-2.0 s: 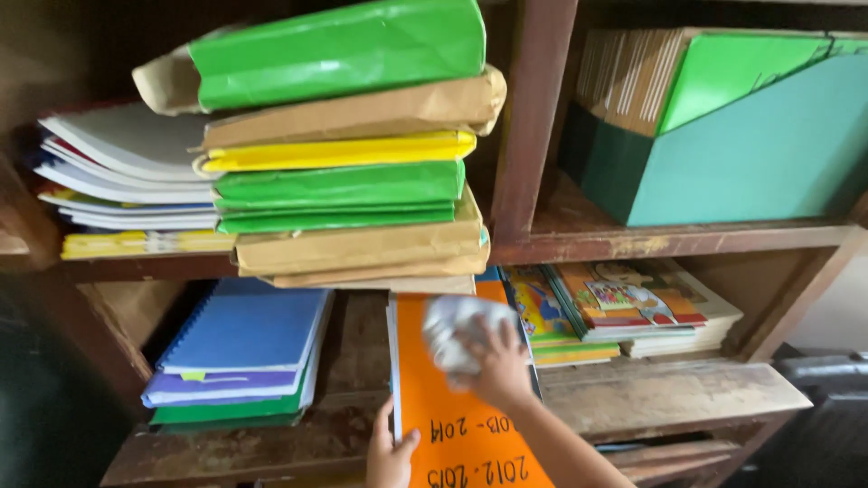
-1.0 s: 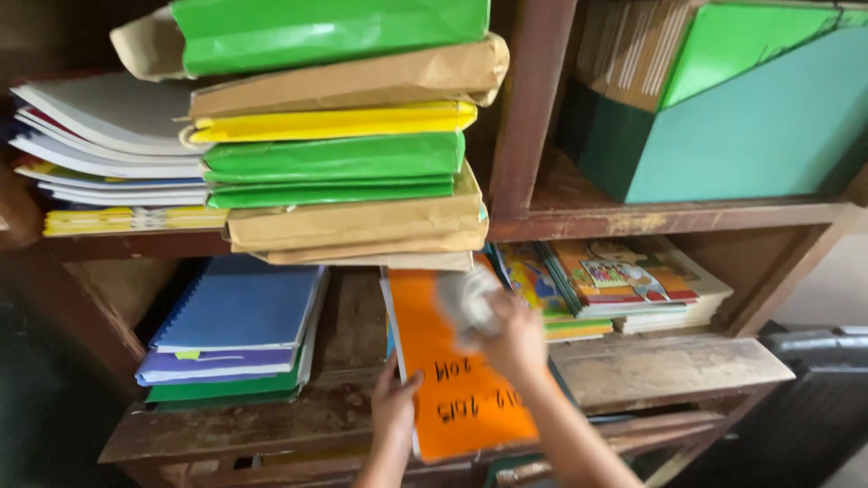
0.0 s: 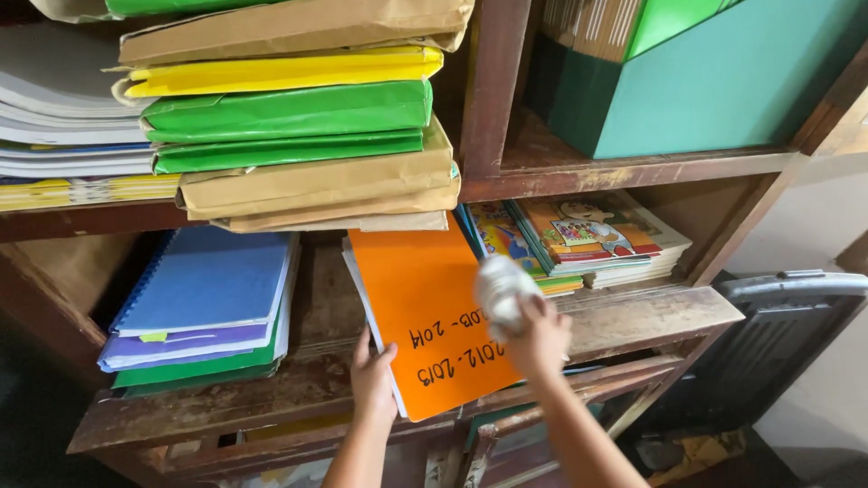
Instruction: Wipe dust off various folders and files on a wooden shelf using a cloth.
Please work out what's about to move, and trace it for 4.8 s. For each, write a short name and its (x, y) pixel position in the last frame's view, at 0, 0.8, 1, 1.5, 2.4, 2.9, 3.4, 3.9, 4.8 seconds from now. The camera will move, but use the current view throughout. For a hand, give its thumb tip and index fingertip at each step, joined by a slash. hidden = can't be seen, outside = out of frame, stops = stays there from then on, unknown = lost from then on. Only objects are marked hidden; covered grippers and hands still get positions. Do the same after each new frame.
grey-white cloth: (506, 294) (511, 286) (466, 298) (465, 302) (707, 332) (722, 320) (570, 280) (564, 269) (559, 298)
orange folder with papers: (437, 314) (441, 326) (434, 325) (445, 343) (601, 366) (601, 358) (473, 325) (452, 306) (458, 296)
left hand: (393, 350)/(371, 326) (388, 359)/(387, 351) (393, 349)/(389, 337) (428, 365)/(426, 335) (678, 436)/(663, 428) (540, 366)/(510, 357) (414, 350)/(395, 346) (404, 340)/(375, 313) (484, 384)/(456, 337)
right hand: (496, 325)/(519, 296) (516, 325)/(521, 293) (481, 336)/(485, 301) (435, 311)/(463, 286) (668, 376)/(663, 348) (696, 368)/(680, 329) (544, 316)/(550, 291) (547, 311)/(563, 286) (561, 339)/(564, 310)

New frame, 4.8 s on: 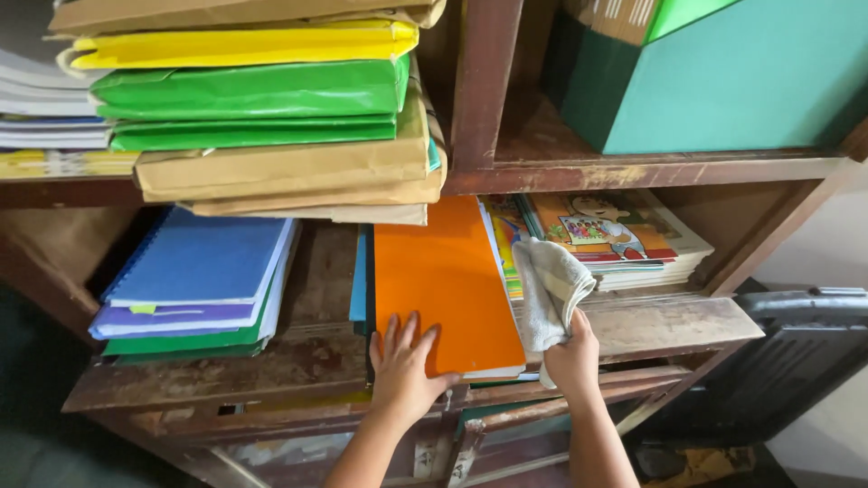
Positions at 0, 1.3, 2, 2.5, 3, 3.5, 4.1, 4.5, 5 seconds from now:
grey-white cloth: (549, 294) (335, 298) (405, 268) (406, 322) (468, 304) (425, 308) (466, 276) (433, 287) (433, 255)
orange folder with papers: (442, 285) (376, 294) (355, 292) (358, 294) (358, 312) stops
left hand: (461, 377)/(437, 326) (292, 359)/(301, 353) (305, 368)/(310, 395) (379, 374)/(386, 345) (388, 399)/(392, 365) (382, 411)/(391, 377) (365, 411)/(388, 377) (367, 410)/(402, 349) (367, 416)/(398, 356)
right hand: (547, 337)/(553, 306) (376, 332)/(344, 305) (428, 299)/(413, 262) (434, 355)/(409, 313) (488, 323)/(472, 301) (433, 334)/(427, 309) (455, 333)/(452, 276) (433, 339)/(420, 290) (435, 275)/(427, 256)

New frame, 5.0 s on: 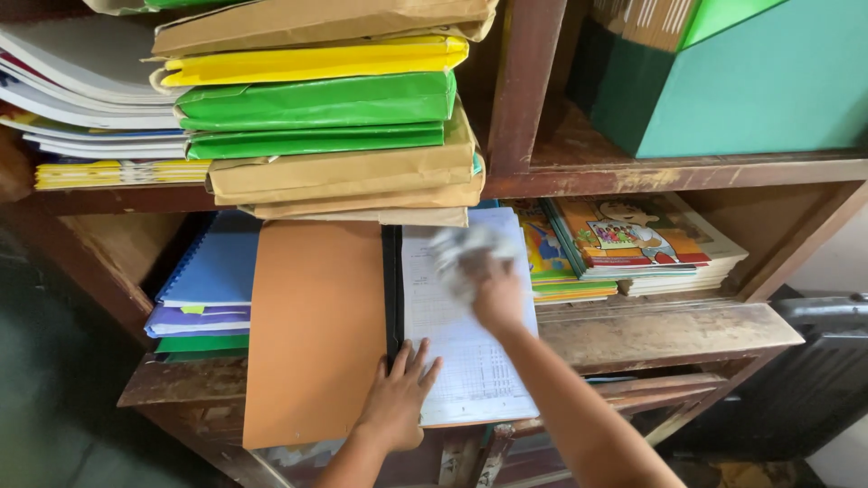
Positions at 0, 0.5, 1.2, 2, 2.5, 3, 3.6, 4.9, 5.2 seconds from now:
grey-white cloth: (468, 259) (481, 249) (503, 261) (543, 287) (545, 247) (470, 316) (449, 327) (386, 333) (464, 311)
orange folder with papers: (393, 320) (394, 320) (405, 309) (418, 292) (406, 290) (395, 295) (400, 302) (460, 308) (454, 319)
left hand: (405, 416)/(434, 357) (406, 415)/(434, 359) (439, 378)/(452, 333) (492, 343)/(476, 311) (518, 310)/(481, 283) (380, 328)/(355, 299) (316, 291)/(289, 277) (333, 344)/(363, 333) (306, 351)/(354, 340)
right hand: (470, 279)/(463, 260) (478, 275)/(470, 256) (526, 297)/(498, 259) (540, 341)/(545, 293) (551, 294)/(548, 249) (480, 375)/(468, 325) (460, 386)/(446, 333) (384, 373)/(383, 347) (486, 324)/(477, 312)

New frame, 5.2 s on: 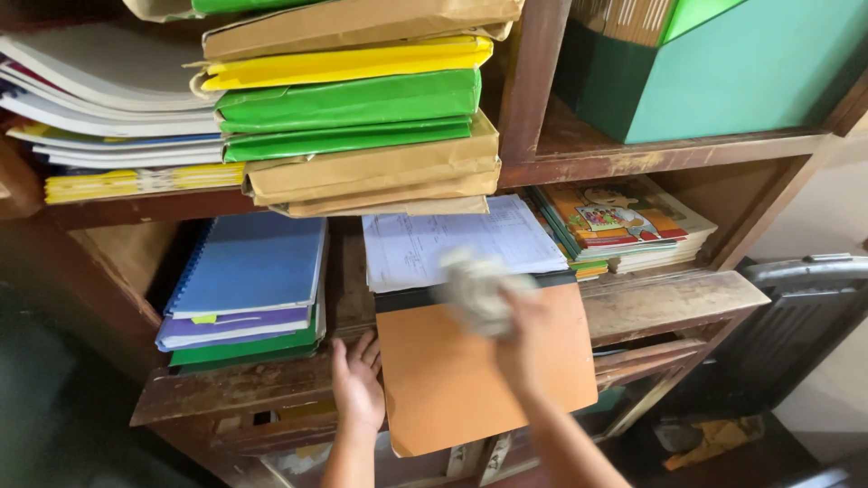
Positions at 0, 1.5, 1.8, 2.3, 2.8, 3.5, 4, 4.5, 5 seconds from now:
grey-white cloth: (484, 291) (539, 278) (480, 299) (566, 287) (472, 342) (488, 378) (654, 326) (675, 314) (603, 262)
orange folder with papers: (472, 301) (470, 301) (475, 306) (478, 299) (484, 295) (488, 302) (490, 305) (496, 251) (486, 239)
left hand: (335, 343)/(376, 330) (395, 325)/(373, 323) (382, 302)/(382, 303) (405, 327)/(386, 321) (403, 359)/(419, 314) (411, 379)/(402, 332) (403, 354)/(391, 325) (362, 283)/(385, 273) (397, 254)/(365, 261)
right hand: (507, 302)/(495, 292) (534, 322)/(544, 286) (481, 307)/(486, 296) (546, 335)/(556, 294) (501, 389)/(472, 363) (505, 420)/(494, 379) (637, 388)/(652, 351) (638, 355)/(664, 345) (576, 311)/(614, 283)

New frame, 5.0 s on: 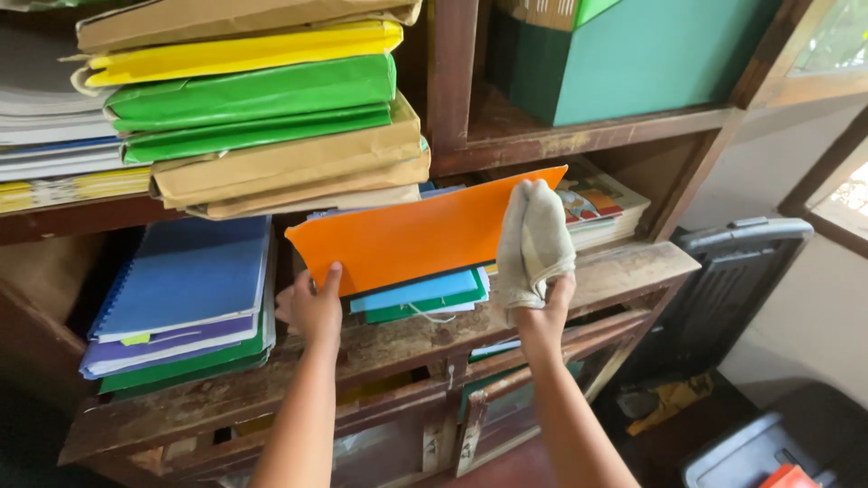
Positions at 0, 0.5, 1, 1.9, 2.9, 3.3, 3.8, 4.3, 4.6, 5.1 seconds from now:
grey-white cloth: (534, 245) (513, 240) (510, 299) (481, 363) (469, 284) (462, 279) (462, 281) (450, 290) (457, 339) (449, 473)
orange folder with papers: (423, 235) (412, 234) (401, 254) (400, 289) (418, 299) (412, 293) (417, 294) (406, 303) (409, 337) (390, 469)
left hand: (336, 257)/(306, 269) (341, 281)/(326, 293) (322, 284)/(283, 290) (363, 306)/(337, 311) (402, 316)/(345, 299) (390, 301)/(352, 297) (383, 315)/(350, 292) (358, 332)/(334, 295) (350, 378)/(326, 327) outside/(296, 469)
right hand: (515, 295)/(546, 264) (514, 264)/(524, 232) (499, 328)/(510, 289) (493, 382)/(480, 365) (482, 306)/(496, 278) (466, 313)/(482, 285) (453, 298)/(486, 265) (446, 317)/(469, 279) (456, 375)/(486, 325) outside/(487, 456)

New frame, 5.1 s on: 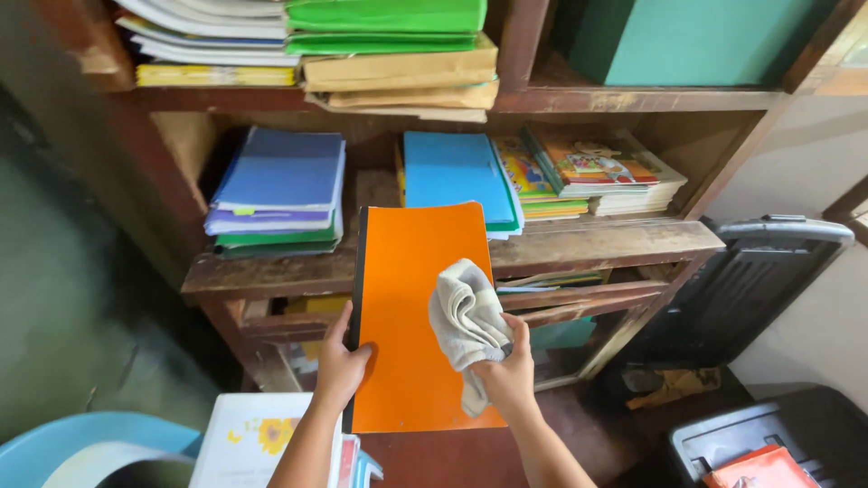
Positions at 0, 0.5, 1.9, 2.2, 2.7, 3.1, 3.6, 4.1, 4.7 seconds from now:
grey-white cloth: (468, 324) (362, 430) outside outside outside (323, 442) (487, 386) (521, 310) (490, 196)
orange folder with papers: (420, 319) (326, 401) outside (259, 476) (259, 476) (259, 476) (259, 476) (259, 476) hidden
left hand: (367, 349)/(348, 306) (251, 458)/(236, 405) outside/(193, 475) outside/(204, 474) outside/(182, 456) (231, 480)/(240, 412) (408, 429)/(397, 366) (460, 351)/(454, 299) (454, 216)/(447, 178)
right hand: (473, 364)/(500, 318) (359, 478)/(399, 426) outside outside outside/(282, 487) outside/(351, 430) (514, 467)/(512, 371) (556, 369)/(549, 297) (512, 245)/(508, 182)

